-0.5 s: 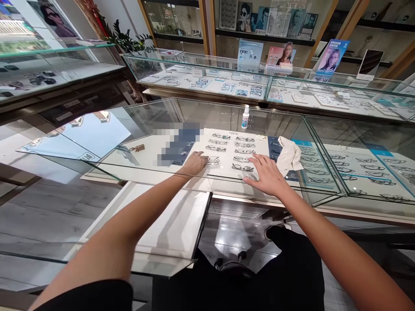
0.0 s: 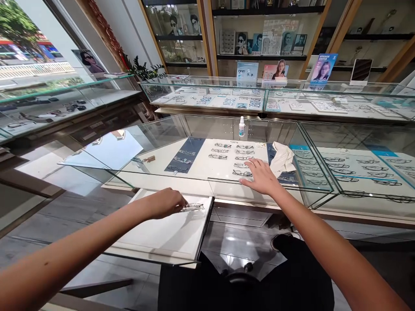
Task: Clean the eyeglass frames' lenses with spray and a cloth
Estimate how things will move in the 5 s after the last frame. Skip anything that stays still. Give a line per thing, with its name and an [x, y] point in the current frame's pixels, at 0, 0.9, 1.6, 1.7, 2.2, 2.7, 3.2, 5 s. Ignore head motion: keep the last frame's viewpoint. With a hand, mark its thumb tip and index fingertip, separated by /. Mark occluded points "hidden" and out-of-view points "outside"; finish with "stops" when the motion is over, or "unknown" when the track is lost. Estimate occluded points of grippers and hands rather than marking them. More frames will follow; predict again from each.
thin dark-rimmed eyeglasses: [192, 207] [229, 153] [222, 159] stops
left hand: [181, 207]/[177, 212] [222, 154]/[224, 156] [222, 156]/[223, 154] [222, 158]/[222, 156] [206, 198]/[194, 205] unknown

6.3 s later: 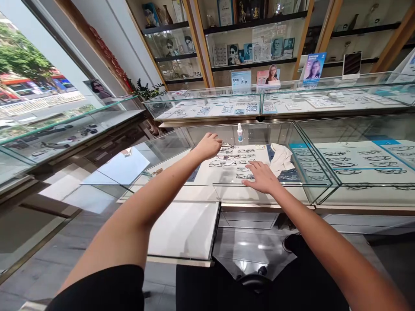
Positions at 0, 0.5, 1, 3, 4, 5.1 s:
small white spray bottle: [240, 133] [240, 133] [240, 133] [240, 133] [249, 135] [270, 145]
thin metal-rimmed eyeglasses: hidden hidden hidden hidden [166, 168] [236, 139]
left hand: [220, 148]/[222, 149] [227, 150]/[227, 150] [223, 161]/[223, 162] unknown
right hand: [242, 181]/[245, 167] [242, 181]/[245, 167] [242, 181]/[245, 167] [242, 182]/[244, 169] [241, 133]/[246, 138] [263, 147]/[273, 146]

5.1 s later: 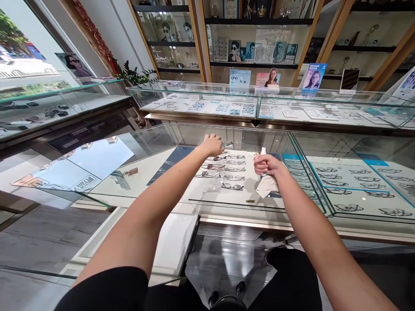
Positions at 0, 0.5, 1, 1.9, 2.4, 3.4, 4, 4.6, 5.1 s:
black-rimmed eyeglasses with tag: [160, 182] [160, 182] [160, 182] [165, 181] [160, 180] [153, 183] [177, 165] [173, 171] [173, 171]
left hand: [224, 147]/[222, 147] [175, 235]/[156, 243] [151, 200]/[150, 201] [164, 183]/[172, 176] [150, 185]/[160, 182] [138, 188]/[151, 183] [171, 170]/[173, 170] [160, 219]/[158, 224] [156, 217]/[152, 222]
right hand: [255, 160]/[266, 160] [265, 168]/[272, 167] [262, 164]/[272, 165] [263, 165]/[273, 168] [261, 164]/[272, 166] stops

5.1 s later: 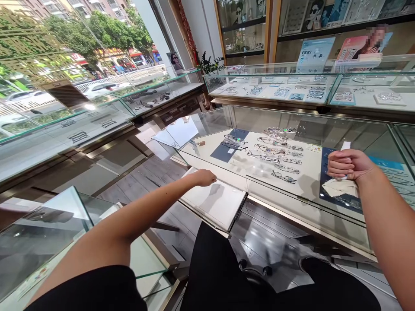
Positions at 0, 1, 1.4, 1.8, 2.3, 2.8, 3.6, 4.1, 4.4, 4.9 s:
white display drawer with glass front: [213, 201] [213, 201] [213, 201] [213, 201] [213, 201] [213, 201] [213, 201] [212, 192] [211, 186] [209, 176]
thin silver eyeglasses: hidden hidden [224, 149] [202, 175] [205, 129] [243, 134] [238, 134] stops
right hand: [334, 155]/[348, 160] [334, 155]/[351, 164] [334, 154]/[348, 161] [328, 157]/[345, 163] [325, 157]/[343, 163] [327, 155]/[343, 162] [329, 161]/[336, 161] stops

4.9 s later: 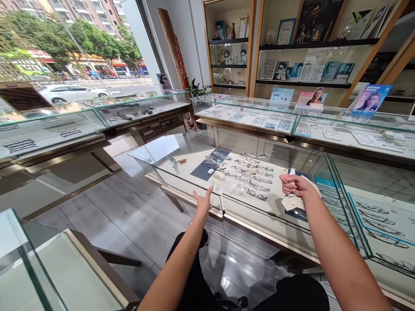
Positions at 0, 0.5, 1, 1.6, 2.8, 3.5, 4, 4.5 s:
white display drawer with glass front: [188, 195] [193, 189] [199, 186] stops
thin dark-rimmed eyeglasses: [237, 176] [237, 176] [237, 176] [237, 176] [237, 176] [241, 173] [245, 165] [242, 163]
left hand: [211, 185]/[193, 191] [212, 184]/[195, 188] [218, 184]/[207, 177] [250, 155]/[252, 157] [248, 158]/[250, 158] [242, 175]/[241, 175] [244, 163]/[242, 164] [210, 169]/[216, 162]

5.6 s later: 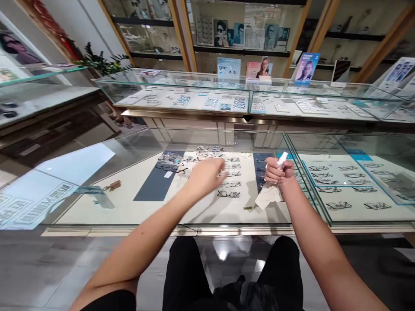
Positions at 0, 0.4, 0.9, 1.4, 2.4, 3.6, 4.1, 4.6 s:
small white spray bottle: [279, 163] [292, 160] [270, 159] [254, 156] [262, 151] [225, 145] [226, 148] [227, 149]
cream cleaning cloth: [268, 195] [273, 184] [228, 176] [241, 185] stops
thin dark-rimmed eyeglasses: [201, 175] [201, 175] [201, 175] [201, 175] [202, 177] [238, 145] stops
left hand: [225, 173]/[221, 171] [267, 190]/[265, 189] [246, 154]/[234, 161] [243, 158]/[237, 163] [206, 178]/[204, 176] [239, 147]/[235, 152] stops
right hand: [283, 164]/[278, 167] [298, 159]/[291, 161] [270, 152]/[266, 155] [253, 144]/[249, 150] [260, 139]/[258, 145] [245, 148]/[246, 150] [242, 149]/[243, 154] [259, 141]/[268, 137]

